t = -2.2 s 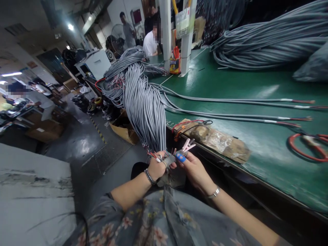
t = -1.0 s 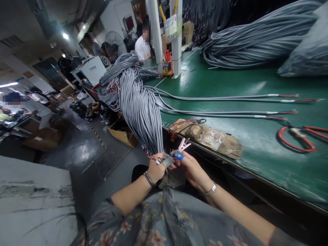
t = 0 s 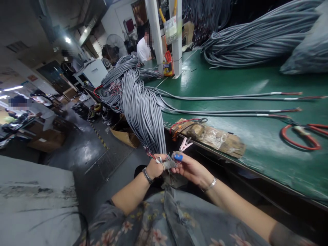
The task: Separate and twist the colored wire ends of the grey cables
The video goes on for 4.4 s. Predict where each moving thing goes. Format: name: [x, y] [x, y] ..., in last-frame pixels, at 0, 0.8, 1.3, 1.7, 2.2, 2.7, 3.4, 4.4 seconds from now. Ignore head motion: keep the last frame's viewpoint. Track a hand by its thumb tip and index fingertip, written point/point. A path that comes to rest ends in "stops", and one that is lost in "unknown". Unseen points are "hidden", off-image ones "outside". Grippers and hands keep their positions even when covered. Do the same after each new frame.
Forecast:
bunch of grey cables with colored wire ends: [164, 162] [166, 163] [165, 160] [169, 157] [168, 161] [169, 159] [168, 161] [168, 158]
left hand: [178, 162]/[174, 168] [178, 159]/[174, 167] [175, 155]/[173, 161] [181, 155]/[177, 160] [182, 158]/[177, 165] [182, 155]/[177, 162] [181, 157]/[176, 165] [181, 154]/[175, 162]
right hand: [173, 155]/[174, 157] [174, 157]/[176, 161] [188, 146]/[182, 152] [192, 139]/[181, 147] [192, 139]/[182, 145] [192, 140]/[181, 146] [195, 138]/[182, 143] [190, 139]/[181, 143]

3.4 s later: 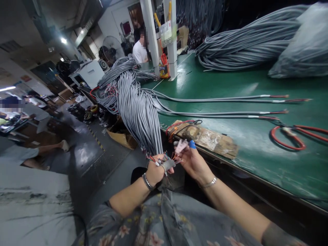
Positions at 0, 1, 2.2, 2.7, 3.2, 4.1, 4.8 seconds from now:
bunch of grey cables with colored wire ends: [164, 163] [164, 160] [164, 160] [183, 179] [174, 167] [164, 167] [163, 165]
left hand: [177, 159]/[172, 167] [177, 157]/[172, 164] [176, 156]/[172, 163] [183, 178]/[183, 173] [181, 167]/[180, 169] [175, 168]/[170, 173] [176, 162]/[172, 168]
right hand: [190, 140]/[178, 144] [185, 141]/[177, 145] [191, 141]/[177, 145] [186, 163]/[181, 161] [195, 166]/[184, 164] [170, 164]/[170, 166] [173, 160]/[174, 164]

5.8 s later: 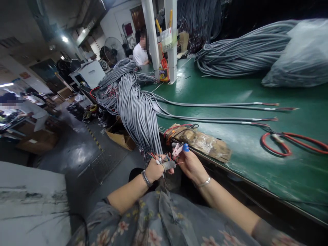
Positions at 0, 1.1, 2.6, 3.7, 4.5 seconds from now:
left hand: [179, 163]/[172, 167] [178, 160]/[171, 165] [173, 159]/[167, 164] [172, 157]/[166, 162] [173, 159]/[168, 164]

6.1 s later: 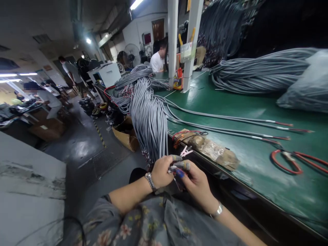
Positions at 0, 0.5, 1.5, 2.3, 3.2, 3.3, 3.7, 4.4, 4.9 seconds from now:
bunch of grey cables with colored wire ends: [173, 169] [172, 173] [170, 169] [167, 172] [164, 164] [164, 163] [166, 168] stops
left hand: [175, 170]/[180, 161] [176, 174]/[180, 161] [177, 173]/[177, 157] [177, 172]/[176, 164] [175, 160]/[172, 165] [176, 160]/[171, 166] [179, 167]/[174, 169] [176, 162]/[170, 170] [176, 165]/[170, 171]
right hand: [177, 169]/[173, 168] [176, 178]/[170, 170] [176, 171]/[174, 170] [178, 167]/[177, 170] [175, 163]/[177, 168] [175, 162]/[176, 165] [174, 162]/[177, 166] [177, 160]/[178, 167] [172, 160]/[173, 163]

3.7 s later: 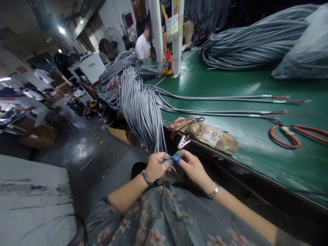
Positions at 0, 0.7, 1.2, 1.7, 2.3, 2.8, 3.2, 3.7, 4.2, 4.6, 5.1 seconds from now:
bunch of grey cables with colored wire ends: [165, 163] [162, 160] [163, 161] [163, 160] [163, 160] [161, 158] [161, 158] [162, 160] [162, 159] [162, 158] [168, 154]
left hand: [178, 160]/[173, 162] [174, 155]/[169, 164] [175, 158]/[170, 164] [176, 156]/[170, 163] [174, 154]/[170, 163] [169, 152]/[168, 159] [168, 151]/[166, 157] [170, 153]/[167, 158] [172, 155]/[167, 161] [171, 155]/[167, 160] [181, 154]/[175, 158]
right hand: [172, 156]/[176, 159] [175, 154]/[177, 159] [170, 154]/[172, 156] [172, 153]/[172, 156] [172, 153]/[173, 156] [172, 156]/[174, 160] [170, 159]/[173, 164] [171, 156]/[175, 160] [178, 151]/[176, 156] [177, 153]/[179, 158] [189, 138]/[181, 148]

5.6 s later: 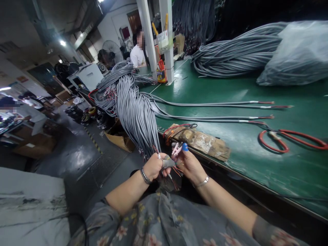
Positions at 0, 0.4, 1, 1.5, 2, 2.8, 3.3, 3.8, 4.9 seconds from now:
left hand: [178, 162]/[171, 166] [175, 165]/[169, 169] [177, 157]/[170, 165] [177, 160]/[171, 166] [174, 160]/[168, 167] [174, 160]/[168, 167] [173, 156]/[169, 164] [171, 158]/[168, 165] [171, 159]/[167, 165]
right hand: [181, 143]/[174, 147] [185, 143]/[174, 148] [180, 146]/[177, 152] [183, 143]/[174, 147] [181, 146]/[175, 148] [182, 144]/[176, 147] [179, 146]/[175, 148] [183, 143]/[175, 147] [182, 147]/[175, 154]

